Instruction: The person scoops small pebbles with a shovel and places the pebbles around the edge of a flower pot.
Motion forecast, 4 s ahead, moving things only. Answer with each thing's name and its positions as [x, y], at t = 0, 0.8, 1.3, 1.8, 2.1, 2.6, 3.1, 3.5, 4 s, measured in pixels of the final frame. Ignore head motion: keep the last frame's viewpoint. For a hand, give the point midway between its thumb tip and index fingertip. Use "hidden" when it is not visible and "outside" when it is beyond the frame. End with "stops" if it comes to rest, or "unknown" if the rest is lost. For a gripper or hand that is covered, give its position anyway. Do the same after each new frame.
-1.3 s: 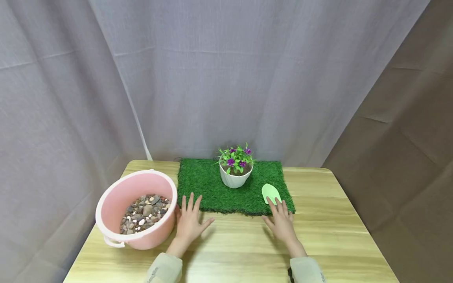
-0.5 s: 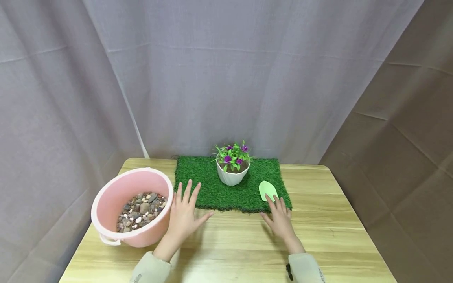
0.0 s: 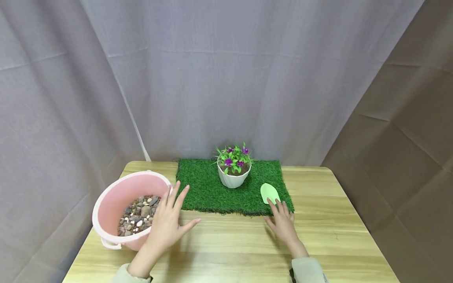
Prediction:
pink plastic bucket of pebbles: [134, 210] [134, 210] [134, 210] [134, 210] [135, 208] [135, 208] [136, 210] [140, 211] [154, 215]
left hand: [202, 201] [129, 193] [109, 191] [115, 190] [118, 190] [121, 191] [119, 196] [123, 198] [137, 200]
right hand: [274, 206] [279, 211] [282, 212] [284, 209] [285, 205] [285, 210] [281, 214] [282, 214] [284, 212]

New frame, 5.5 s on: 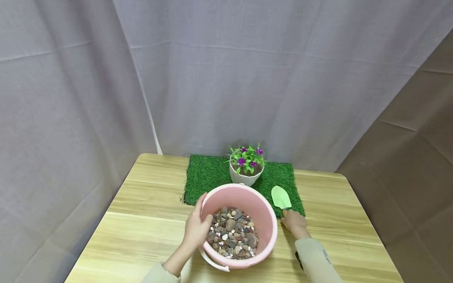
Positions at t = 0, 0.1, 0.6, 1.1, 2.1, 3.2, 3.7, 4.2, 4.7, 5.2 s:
pink plastic bucket of pebbles: [238, 225] [243, 226] [252, 227] stops
green shovel with wooden handle: [282, 202] [283, 202] [286, 201] [288, 202] [287, 191] [266, 196] [263, 203] [262, 209] [258, 210] [254, 219]
left hand: [215, 203] [220, 203] [228, 203] [227, 207] stops
right hand: [292, 218] [292, 218] [298, 208] [302, 214] [303, 203] [289, 206] [286, 211] [285, 215] [283, 216] [278, 221]

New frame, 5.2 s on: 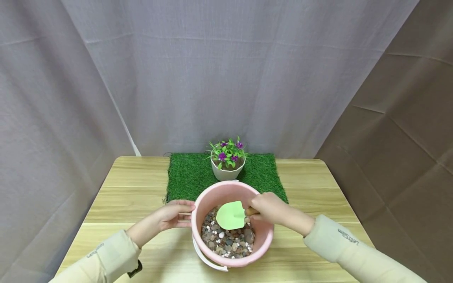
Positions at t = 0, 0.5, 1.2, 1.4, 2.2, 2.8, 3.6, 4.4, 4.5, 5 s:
green shovel with wooden handle: [237, 215] [234, 219] [228, 222] [223, 229] [224, 229] [227, 220] [228, 232] [227, 227] [226, 225] [230, 215]
scoop of small pebbles: hidden hidden hidden hidden hidden hidden hidden [206, 233] [205, 232] [208, 222]
right hand: [260, 214] [253, 217] [247, 217] [242, 223] [245, 222] [250, 214] [247, 227] [247, 220] [248, 218] [252, 209]

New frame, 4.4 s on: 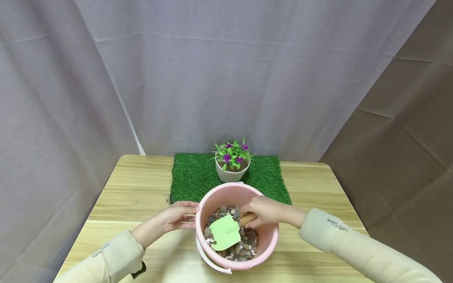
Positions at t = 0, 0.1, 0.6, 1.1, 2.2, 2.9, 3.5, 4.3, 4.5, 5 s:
green shovel with wooden handle: [231, 230] [230, 228] [235, 218] [243, 205] [257, 185] [262, 177] [259, 175] [257, 167] stops
scoop of small pebbles: [210, 235] [209, 234] [212, 223] [220, 206] [235, 183] [243, 171] [242, 170] hidden hidden hidden
right hand: [252, 223] [252, 221] [257, 212] [266, 203] [280, 187] [282, 179] [277, 179] [273, 171] [274, 167] [275, 167]

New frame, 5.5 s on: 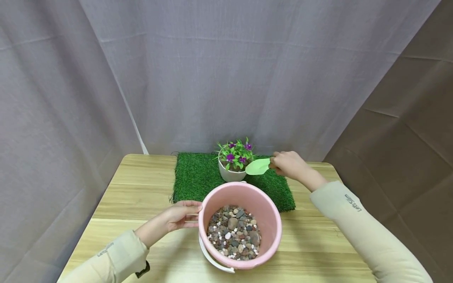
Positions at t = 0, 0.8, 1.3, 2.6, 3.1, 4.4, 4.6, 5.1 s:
green shovel with wooden handle: [263, 165] [251, 181] [246, 199] [234, 229] [231, 229] [240, 206] [242, 202] [253, 190]
right hand: [287, 167] [276, 180] [269, 199] [253, 220] [251, 223] [264, 204] [267, 200] [276, 190]

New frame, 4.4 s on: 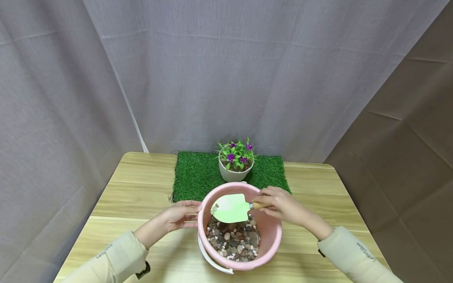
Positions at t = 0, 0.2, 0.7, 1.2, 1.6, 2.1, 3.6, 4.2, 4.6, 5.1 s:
green shovel with wooden handle: [239, 208] [242, 203] [253, 191] [266, 178] [270, 173] [265, 170] [246, 186] [238, 201] [239, 214] [240, 221]
right hand: [264, 206] [267, 202] [277, 191] [289, 180] [291, 175] [284, 171] [269, 185] [258, 199] [256, 209] [255, 213]

